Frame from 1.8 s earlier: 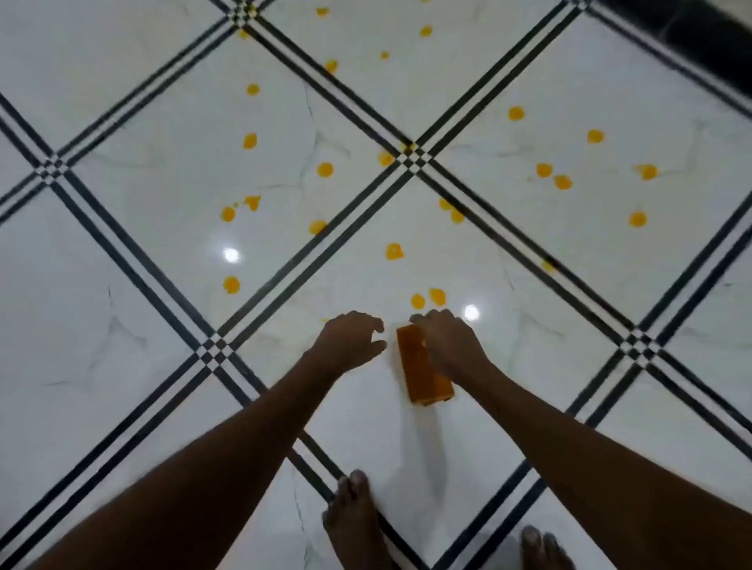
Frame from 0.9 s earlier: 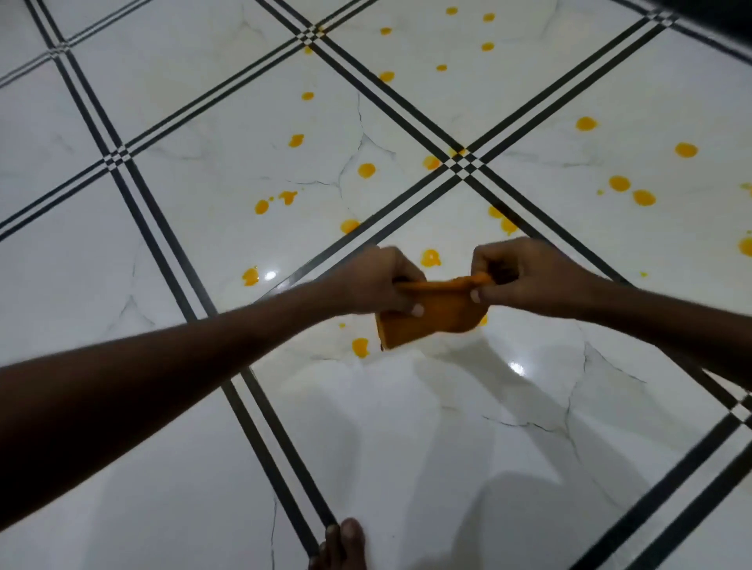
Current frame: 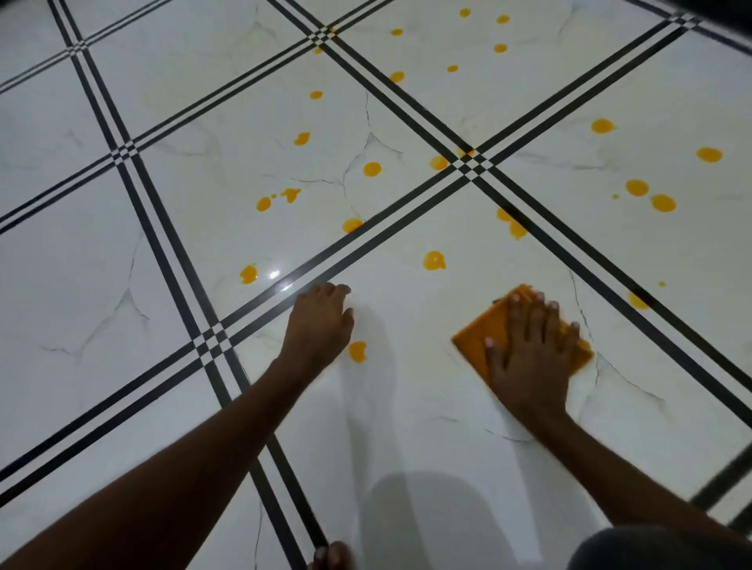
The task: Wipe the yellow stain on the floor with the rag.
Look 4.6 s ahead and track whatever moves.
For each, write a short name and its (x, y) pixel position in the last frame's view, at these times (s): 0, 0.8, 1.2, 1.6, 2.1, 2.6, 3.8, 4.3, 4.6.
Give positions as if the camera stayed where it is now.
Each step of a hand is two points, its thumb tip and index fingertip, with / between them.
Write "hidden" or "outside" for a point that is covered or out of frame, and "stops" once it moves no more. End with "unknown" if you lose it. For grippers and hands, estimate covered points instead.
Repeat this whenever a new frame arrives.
orange rag: (522, 343) (448, 294) (456, 281) (446, 263) (437, 284) (367, 263) (291, 246) (283, 278) (329, 247)
left hand: (346, 311)/(343, 292) (312, 372)/(287, 320) (302, 370)/(281, 318) (343, 368)/(300, 307) (351, 349)/(304, 281) (367, 320)/(307, 256) (255, 352)/(190, 314) (256, 350)/(191, 313) (252, 356)/(191, 314)
right hand: (491, 338)/(522, 298) (418, 295)/(447, 254) (426, 280)/(452, 240) (416, 263)/(440, 225) (402, 282)/(433, 244) (339, 277)/(344, 232) (265, 261)/(267, 226) (257, 297)/(256, 256) (300, 258)/(308, 222)

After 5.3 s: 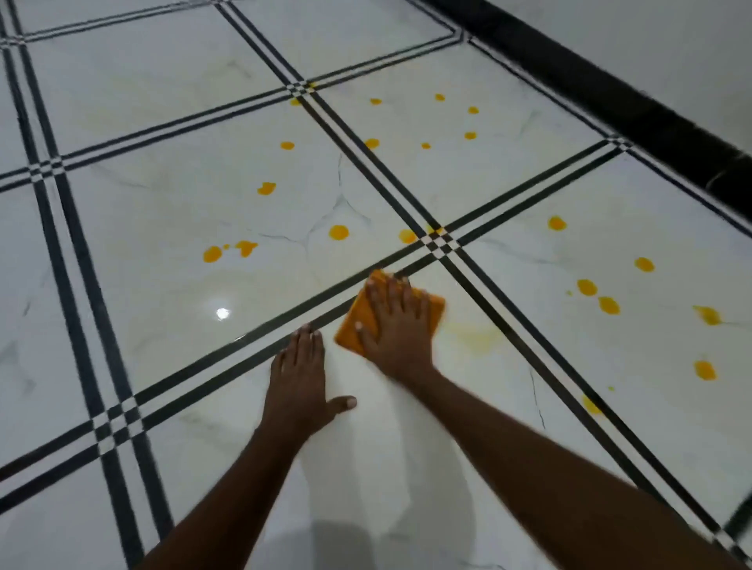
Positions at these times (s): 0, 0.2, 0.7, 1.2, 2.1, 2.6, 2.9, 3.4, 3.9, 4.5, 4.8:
orange rag: (390, 321) (509, 316) (521, 329) (497, 342) (546, 337) (537, 339) (564, 342) (630, 390) (657, 396) (627, 304) (641, 330)
left hand: (360, 392)/(316, 326) (377, 388)/(338, 319) (372, 377)/(356, 316) (398, 339)/(384, 317) (473, 301)/(476, 283) (481, 314)/(486, 278) (473, 315)/(481, 279) (494, 311)/(501, 282) (544, 312)/(538, 269) (553, 322)/(536, 267) (562, 308)/(539, 260)
right hand: (359, 324)/(374, 283) (483, 305)/(513, 282) (485, 325)/(510, 298) (517, 328)/(563, 335) (518, 335)/(517, 337) (520, 327)/(526, 285) (526, 337)/(533, 301) (595, 361)/(629, 343) (638, 356)/(684, 353) (599, 286)/(618, 268) (623, 304)/(670, 296)

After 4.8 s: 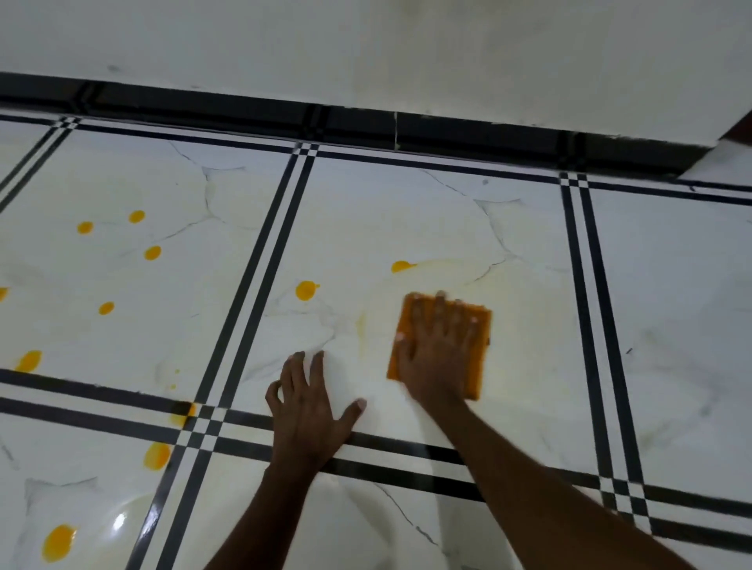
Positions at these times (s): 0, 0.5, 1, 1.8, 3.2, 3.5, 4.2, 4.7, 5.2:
orange rag: (439, 346) (409, 270) (418, 283) (508, 322) (367, 324) (425, 303) (390, 374) (266, 417) (236, 391)
left hand: (364, 398)/(315, 352) (364, 383)/(312, 324) (367, 387)/(312, 324) (366, 382)/(311, 320) (313, 360)/(238, 318) (312, 362)/(239, 318) (313, 406)/(278, 375) (228, 524)/(153, 505) outside/(115, 548)
right hand: (410, 332)/(436, 294) (376, 270)/(381, 241) (380, 291)/(382, 258) (475, 305)/(499, 275) (331, 333)/(330, 293) (391, 300)/(407, 265) (353, 382)/(359, 334) (223, 446)/(219, 393) (187, 410)/(202, 361)

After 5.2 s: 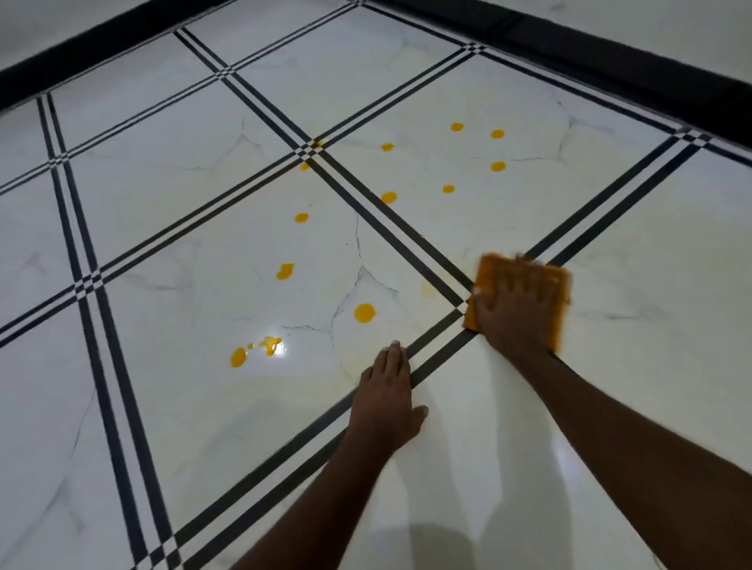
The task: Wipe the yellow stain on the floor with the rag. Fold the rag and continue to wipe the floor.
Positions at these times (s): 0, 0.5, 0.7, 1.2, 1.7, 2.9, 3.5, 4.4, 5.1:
orange rag: (518, 302) (511, 307) (487, 331) (495, 276) (565, 175) (642, 34) (535, 150) (581, 173) (523, 190)
left hand: (427, 399)/(401, 340) (421, 402)/(404, 347) (422, 393)/(405, 350) (463, 281)/(445, 270) (540, 133)/(532, 120) (642, 17)/(623, 39) (650, 2)/outside (540, 87)/(532, 67) (481, 115)/(481, 82)
right hand: (480, 290)/(503, 264) (467, 297)/(491, 264) (445, 334)/(453, 293) (525, 226)/(511, 246) (611, 110)/(600, 132) outside (631, 114)/(607, 112) (692, 81)/(688, 80) (629, 130)/(614, 117)

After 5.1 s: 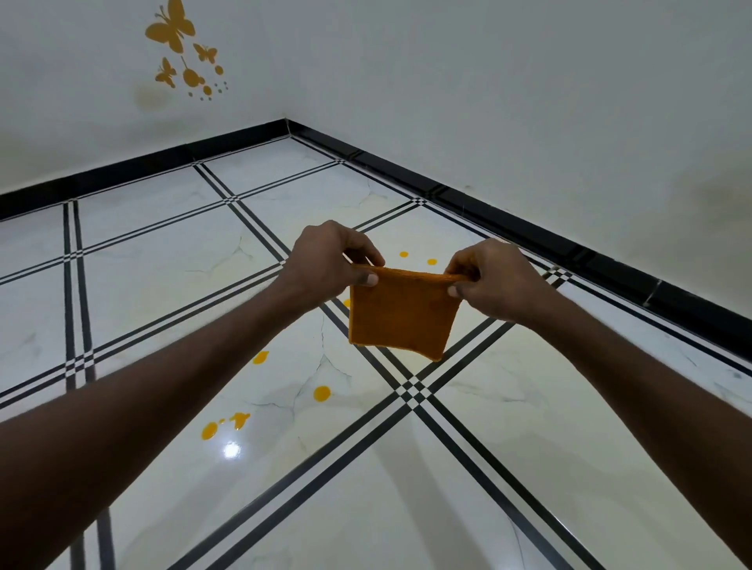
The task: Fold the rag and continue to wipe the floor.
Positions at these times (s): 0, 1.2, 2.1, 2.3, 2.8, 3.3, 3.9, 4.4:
orange rag: (402, 310) (349, 408) (274, 413) (309, 371) (283, 385) (283, 374) (219, 389) (224, 382)
left hand: (376, 276)/(378, 260) (210, 393)/(190, 376) (202, 412)/(184, 377) (183, 406)/(161, 379) (165, 411)/(161, 379) stops
right hand: (448, 285)/(444, 278) (321, 410)/(340, 377) (247, 436)/(257, 392) (288, 380)/(297, 352) (261, 396)/(273, 363) (258, 379)/(275, 349) (196, 411)/(191, 380) (207, 402)/(200, 378)

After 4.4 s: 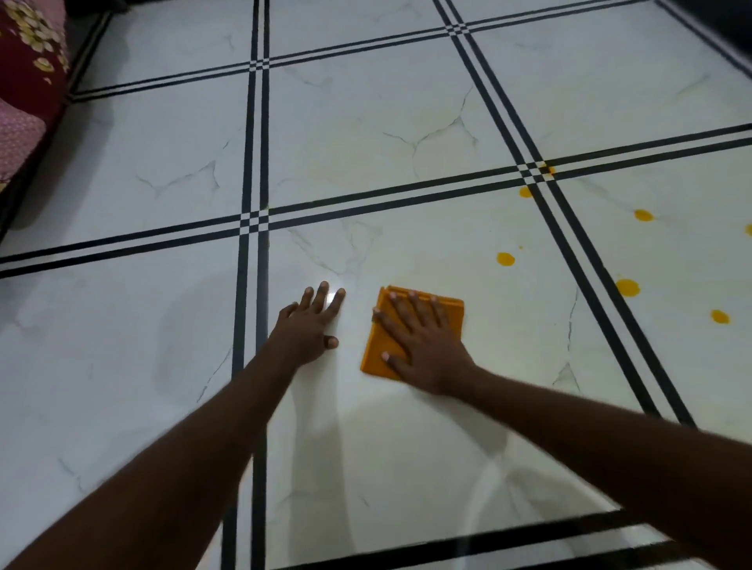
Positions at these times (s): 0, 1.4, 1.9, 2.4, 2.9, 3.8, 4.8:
orange rag: (414, 336) (465, 321) (491, 299) (521, 294) (555, 310) (597, 352) (663, 352)
left hand: (336, 338)/(340, 286) (387, 345)/(359, 291) (436, 335)/(407, 283) (434, 335)/(407, 282) (477, 340)/(450, 292) (476, 323)/(457, 295) (543, 297)/(539, 280)
right hand: (389, 356)/(384, 313) (432, 339)/(432, 293) (464, 312)/(466, 269) (491, 302)/(502, 263) (524, 318)/(534, 278) (651, 347)/(674, 356) (619, 329)/(622, 338)

